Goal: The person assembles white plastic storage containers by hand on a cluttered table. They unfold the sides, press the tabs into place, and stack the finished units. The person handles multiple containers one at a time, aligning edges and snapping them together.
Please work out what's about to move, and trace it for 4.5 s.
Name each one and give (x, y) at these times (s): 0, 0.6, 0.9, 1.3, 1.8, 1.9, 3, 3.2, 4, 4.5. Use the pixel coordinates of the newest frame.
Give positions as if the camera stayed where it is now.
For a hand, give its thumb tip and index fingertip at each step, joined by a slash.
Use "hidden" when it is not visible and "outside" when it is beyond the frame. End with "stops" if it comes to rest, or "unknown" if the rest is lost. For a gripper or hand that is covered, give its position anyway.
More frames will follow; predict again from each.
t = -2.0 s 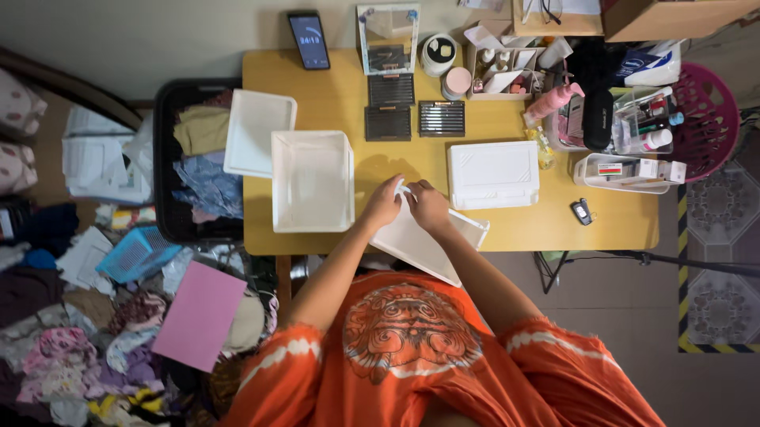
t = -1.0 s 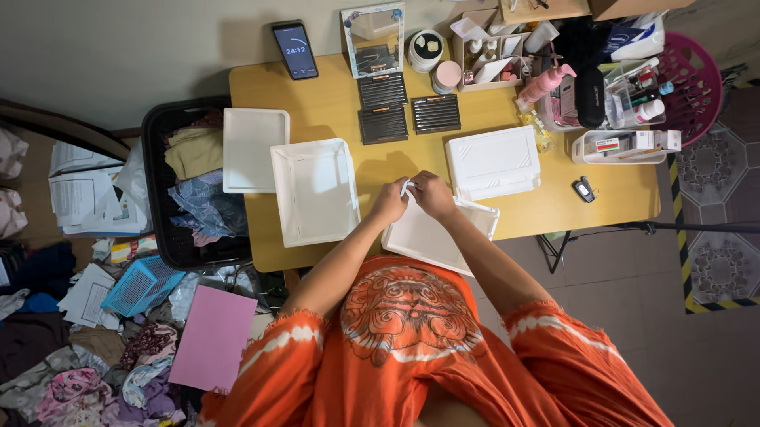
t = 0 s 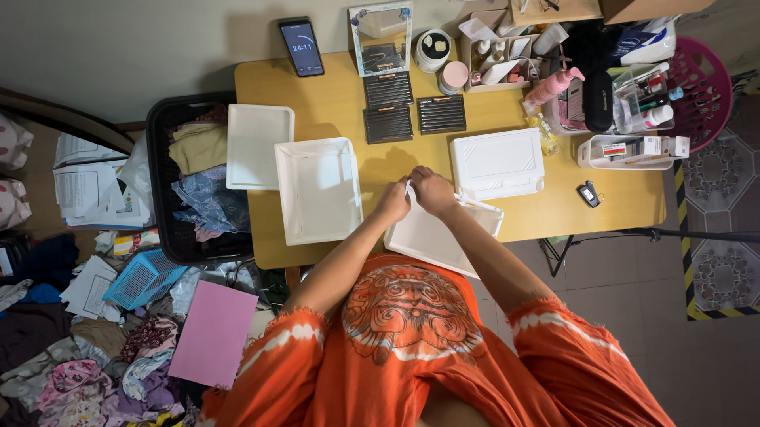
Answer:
left hand: (406, 194)/(407, 179) (407, 193)/(410, 176) (406, 191)/(409, 176) (405, 188)/(407, 179) (403, 190)/(407, 183) (404, 190)/(408, 183) (403, 192)/(409, 177) (403, 194)/(407, 180) (412, 188)/(426, 182) (414, 201)/(421, 193)
right hand: (414, 185)/(412, 180) (414, 192)/(416, 179) (416, 205)/(421, 197) (407, 187)/(407, 182) (408, 188)/(407, 184) (408, 188)/(407, 183) (413, 185)/(414, 182) (412, 184)/(413, 183) (482, 234)/(497, 221) (478, 221)/(478, 208)

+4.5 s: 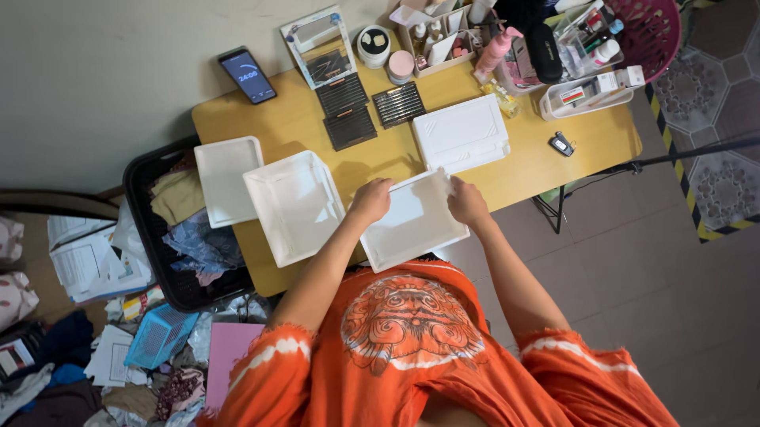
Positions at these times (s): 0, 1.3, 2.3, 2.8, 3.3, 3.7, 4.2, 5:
white plastic storage container: (413, 219) (400, 222) stops
left hand: (386, 192)/(392, 182) (406, 169)/(409, 157) (407, 172)/(411, 167) (407, 172)/(411, 174) (410, 173)/(409, 161) (408, 175)/(410, 165) (409, 170)/(413, 166) (410, 180)/(405, 164)
right hand: (453, 196)/(451, 183) (431, 189)/(422, 173) (433, 189)/(420, 169) (433, 189)/(418, 167) (431, 189)/(420, 168) stops

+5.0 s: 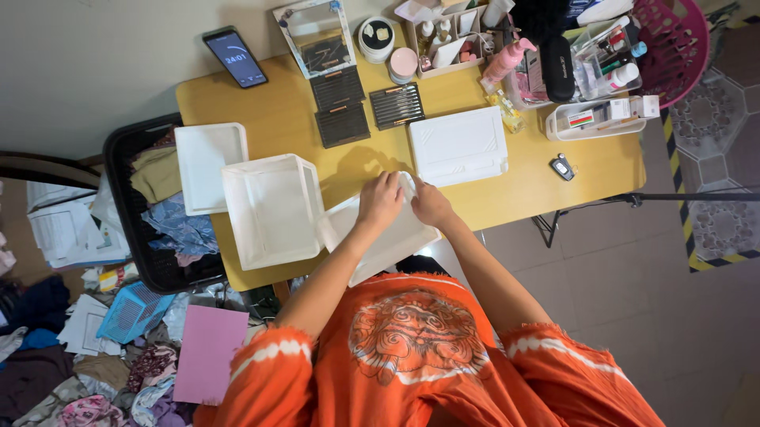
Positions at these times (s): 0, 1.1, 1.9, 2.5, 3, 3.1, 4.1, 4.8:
white plastic storage container: (382, 228) (382, 227) (383, 228) (384, 228) (383, 229) (383, 228) (390, 216) (402, 207)
left hand: (399, 188)/(395, 171) (396, 179)/(395, 174) (397, 178)/(398, 174) (392, 182)/(403, 169) (394, 180)/(402, 167) (393, 181)/(393, 164) (357, 228)/(338, 203) (370, 248)/(345, 224)
right hand: (416, 199)/(413, 175) (419, 198)/(411, 171) (422, 198)/(411, 172) (422, 198)/(411, 172) (421, 198)/(412, 174) (418, 199)/(413, 174) (428, 203)/(434, 186) (449, 214)/(455, 212)

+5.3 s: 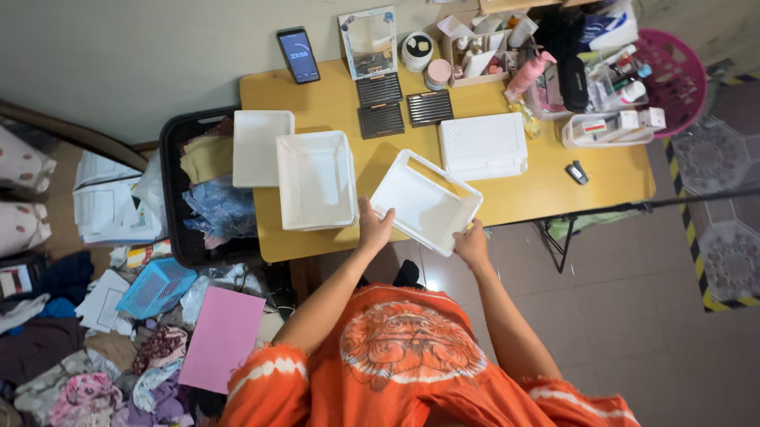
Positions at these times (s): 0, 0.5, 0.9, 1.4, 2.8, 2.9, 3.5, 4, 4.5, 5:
white plastic storage container: (426, 202) (409, 191) (400, 185) (394, 182) (377, 170) (382, 173) stops
white plastic storage container: (316, 180) (316, 180) (316, 180) (316, 180) (316, 180) (316, 180) (316, 182) (315, 181) (312, 177) (308, 167)
left hand: (392, 210)/(364, 197) (392, 221)/(368, 201) (378, 205)/(361, 181) (371, 205)/(368, 193) (352, 214)/(344, 201) (350, 212)/(341, 198) (306, 198)/(278, 178) (299, 202)/(297, 178) (292, 202)/(290, 174) (284, 196)/(283, 163)
right hand: (456, 234)/(471, 220) (423, 236)/(433, 226) (435, 217)/(463, 204) (439, 210)/(443, 213) (418, 201)/(434, 185) (417, 202)/(438, 179) (379, 204)/(390, 184) (346, 210)/(356, 190) (350, 204)/(356, 179) (347, 195)/(358, 167)

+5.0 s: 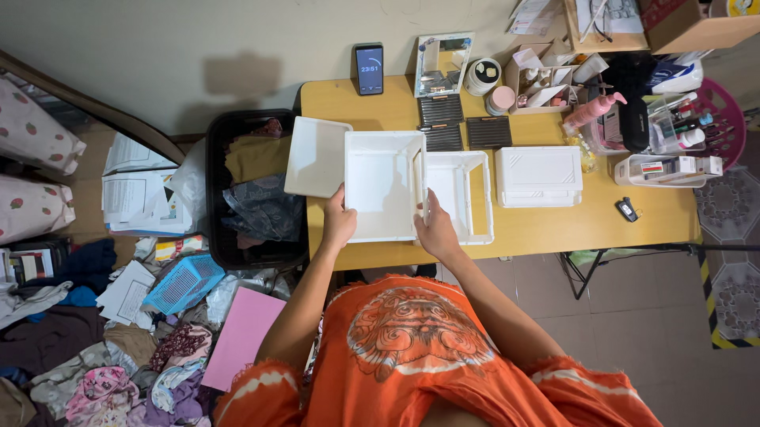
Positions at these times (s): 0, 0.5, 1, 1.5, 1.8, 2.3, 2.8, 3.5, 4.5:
white plastic storage container: (385, 186) (426, 169) (492, 166) (477, 179) (475, 179) (474, 184) (473, 184) (473, 186) (458, 193)
left hand: (351, 210)/(354, 178) (386, 201)/(395, 167) (451, 195)/(457, 171) (443, 205)/(447, 180) (443, 209)/(446, 186) (440, 216)/(442, 190) (440, 218)/(433, 179) (445, 206)/(426, 177) (412, 144)/(433, 147)
right hand: (417, 217)/(429, 190) (476, 204)/(478, 170) (543, 198)/(535, 177) (523, 206)/(522, 178) (521, 208)/(520, 179) (518, 218)/(522, 189) (518, 218)/(522, 189) (519, 213)/(522, 191) (477, 164)/(477, 159)

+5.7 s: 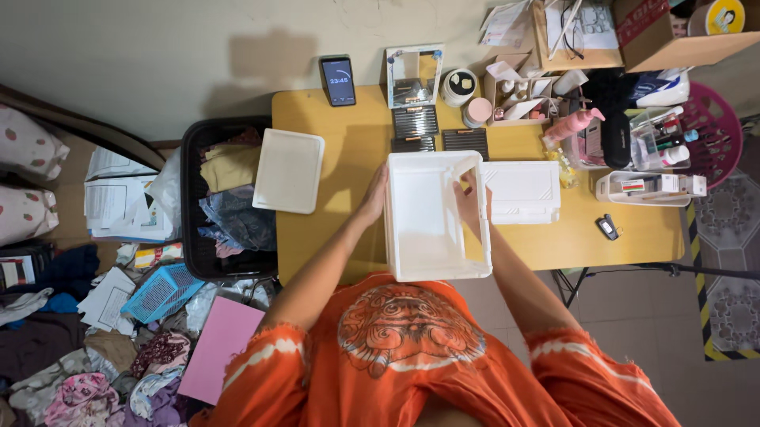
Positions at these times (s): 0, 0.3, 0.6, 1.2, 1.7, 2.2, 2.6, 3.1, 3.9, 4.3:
white plastic storage container: (437, 215) (435, 216) (433, 217) (439, 216) (436, 215) (434, 214) (428, 206) (428, 197) (433, 191) (426, 188)
left hand: (383, 168)/(395, 161) (396, 173)/(391, 157) (394, 175)/(391, 159) (401, 183)/(392, 165) (398, 222)/(387, 198) (396, 223)/(392, 194) (386, 224)/(390, 206) (400, 262)/(389, 237) (403, 255)/(391, 231) (402, 252)/(393, 239)
right hand: (454, 184)/(459, 174) (447, 176)/(454, 175) (448, 176)/(452, 177) (450, 182)/(458, 167) (457, 207)/(460, 192) (455, 204)/(458, 188) (458, 205)/(459, 193) (458, 260)/(458, 242) (447, 256)/(456, 245) (468, 239)/(461, 222)

